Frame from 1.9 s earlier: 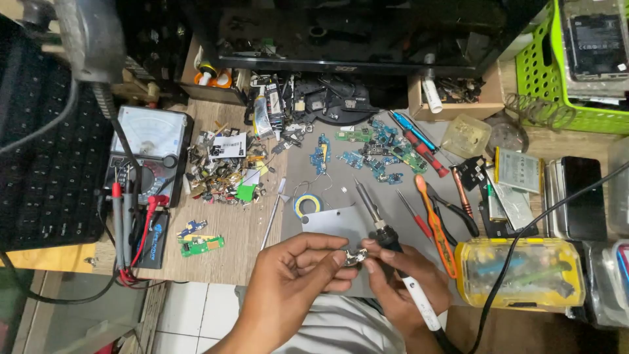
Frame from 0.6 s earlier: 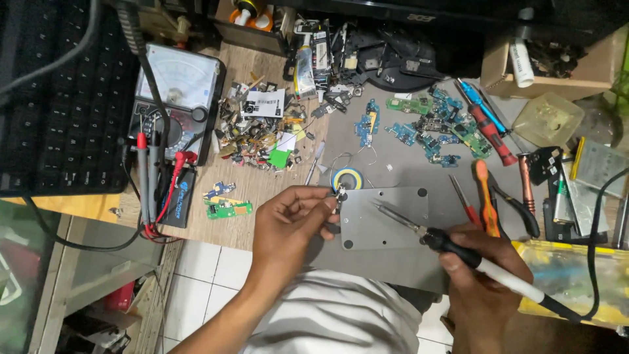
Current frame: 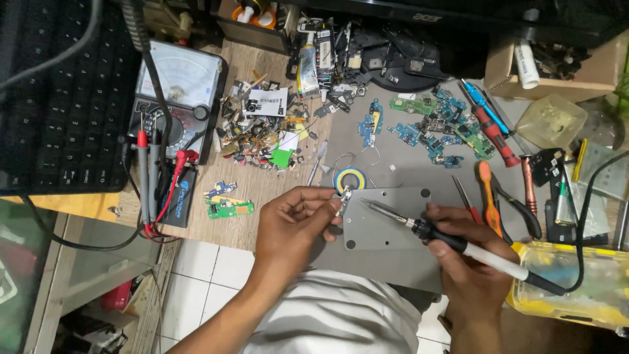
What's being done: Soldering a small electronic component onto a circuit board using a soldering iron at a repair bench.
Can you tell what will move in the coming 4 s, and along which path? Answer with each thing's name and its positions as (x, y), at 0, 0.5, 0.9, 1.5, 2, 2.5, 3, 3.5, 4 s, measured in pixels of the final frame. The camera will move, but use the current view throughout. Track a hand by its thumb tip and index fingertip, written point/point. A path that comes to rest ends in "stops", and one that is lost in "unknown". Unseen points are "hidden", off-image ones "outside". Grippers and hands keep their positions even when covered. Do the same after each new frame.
soldering iron with black and white handle: (451, 241) (449, 242) (491, 255) (486, 250) (485, 251) (486, 255) (469, 249) (464, 250) (462, 253)
small dark circuit board with silver connector: (345, 198) (345, 198) (367, 219) (371, 214) stops
left hand: (337, 203)/(336, 197) (336, 204)/(335, 196) (354, 242)/(362, 226) (380, 261)/(378, 231) (381, 273)/(378, 231) (367, 257)/(371, 234) (358, 255)/(367, 232) (355, 254)/(361, 235) (353, 250)/(356, 235)
right hand: (433, 244)/(441, 226) (431, 247)/(444, 229) (480, 261)/(497, 245) (474, 256)/(488, 240) (475, 257)/(488, 240) (484, 266)/(482, 247) (465, 258)/(461, 241) (456, 262)/(451, 243) (451, 262)/(450, 245)

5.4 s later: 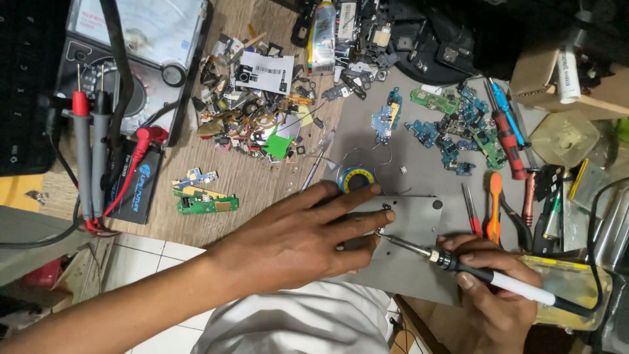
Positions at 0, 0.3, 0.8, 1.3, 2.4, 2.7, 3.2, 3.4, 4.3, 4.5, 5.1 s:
left hand: (353, 249)/(359, 247) (355, 246)/(361, 246) (350, 241)/(363, 243) (360, 259)/(363, 244) (384, 213)/(381, 191) (385, 214)/(383, 191) (385, 212)/(382, 192) (386, 212)/(380, 193) (387, 210)/(381, 194) (390, 210)/(382, 196) (387, 211)/(381, 202)

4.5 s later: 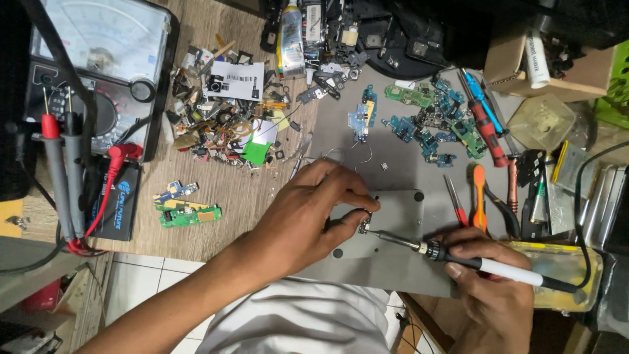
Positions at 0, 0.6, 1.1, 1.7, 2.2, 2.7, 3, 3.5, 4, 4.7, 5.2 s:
soldering iron with black and white handle: (460, 260) (460, 258) (459, 258) (458, 254) (458, 255) (456, 256) (456, 259) (457, 260) (463, 262) (461, 264) (477, 265)
small dark circuit board with silver connector: (366, 221) (368, 220) (367, 220) (368, 222) (368, 221) (372, 221) (372, 221) (374, 222) (374, 221) (374, 222) (379, 222)
left hand: (368, 210)/(358, 197) (365, 211)/(358, 203) (366, 212)/(361, 202) (367, 214)/(360, 204) (366, 215)/(363, 202) (370, 216)/(369, 200) (368, 215)/(367, 201) (370, 216)/(368, 199) (368, 215)/(365, 200) (370, 215)/(366, 199) (371, 218)/(384, 196)
right hand: (448, 268)/(454, 254) (447, 269)/(455, 252) (445, 269)/(455, 252) (447, 266)/(455, 246) (446, 267)/(456, 247) (445, 271)/(453, 250) (449, 273)/(452, 254) (450, 274)/(453, 258) (457, 276)/(461, 258) (450, 273)/(451, 264) (460, 278)/(471, 279)

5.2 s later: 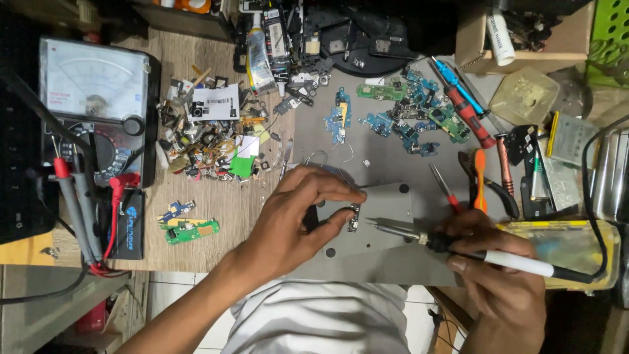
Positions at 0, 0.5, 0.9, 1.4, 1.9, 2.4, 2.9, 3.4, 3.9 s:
soldering iron with black and white handle: (464, 251) (458, 243) (452, 242) (449, 239) (450, 239) (450, 239) (451, 236) stops
left hand: (347, 215)/(354, 193) (356, 236)/(355, 191) (353, 232)/(355, 197) (350, 230)/(353, 198) (349, 229)/(354, 199) (348, 229)/(352, 198) (344, 209)/(352, 192) stops
right hand: (449, 265)/(459, 265) (444, 257)/(454, 239) (441, 247)/(448, 232) (439, 245)/(443, 231) (438, 244)/(444, 233) (439, 244)/(444, 233) (439, 240)/(444, 226) stops

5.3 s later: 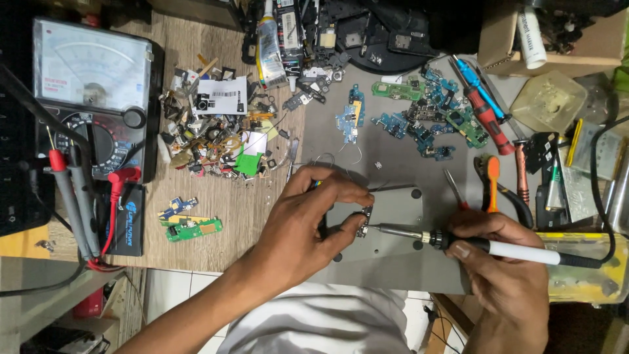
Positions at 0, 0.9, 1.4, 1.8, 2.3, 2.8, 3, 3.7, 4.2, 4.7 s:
right hand: (455, 247)/(461, 232) (451, 251)/(460, 235) (458, 247)/(462, 237) (454, 248)/(458, 238) (448, 257)/(463, 240) (445, 262)/(461, 247) (446, 263)/(460, 248) (454, 263)/(466, 246) (451, 261)/(464, 243) (451, 256)/(463, 238)

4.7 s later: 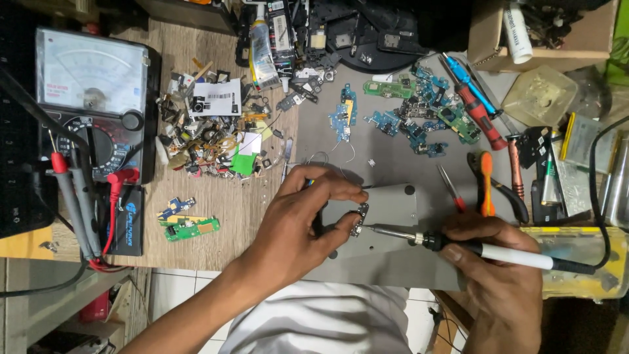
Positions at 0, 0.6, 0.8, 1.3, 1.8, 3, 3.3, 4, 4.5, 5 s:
soldering iron with black and white handle: (460, 247) (459, 245) (459, 243) (459, 242) (465, 242) (516, 255) (508, 266) (464, 288) (462, 309) (468, 301)
small dark circuit board with silver connector: (359, 220) (359, 220) (358, 220) (359, 220) (361, 221) (390, 219) (390, 244) (390, 236) (395, 232) (400, 228)
left hand: (353, 216)/(360, 195) (354, 216)/(360, 196) (354, 217)/(360, 195) (354, 217)/(360, 196) (357, 218)/(362, 197) (379, 231)/(381, 219) (372, 272)/(383, 259) (384, 252)/(378, 219) (394, 248)/(387, 226) (394, 237)/(399, 216)
right hand: (446, 251)/(457, 233) (447, 247)/(455, 229) (449, 244)/(456, 226) (448, 241)/(455, 225) (456, 237)/(461, 227) (512, 249)/(511, 233) (507, 263)/(507, 248) (445, 285)/(465, 281) (445, 306)/(469, 301) (452, 295)/(472, 294)

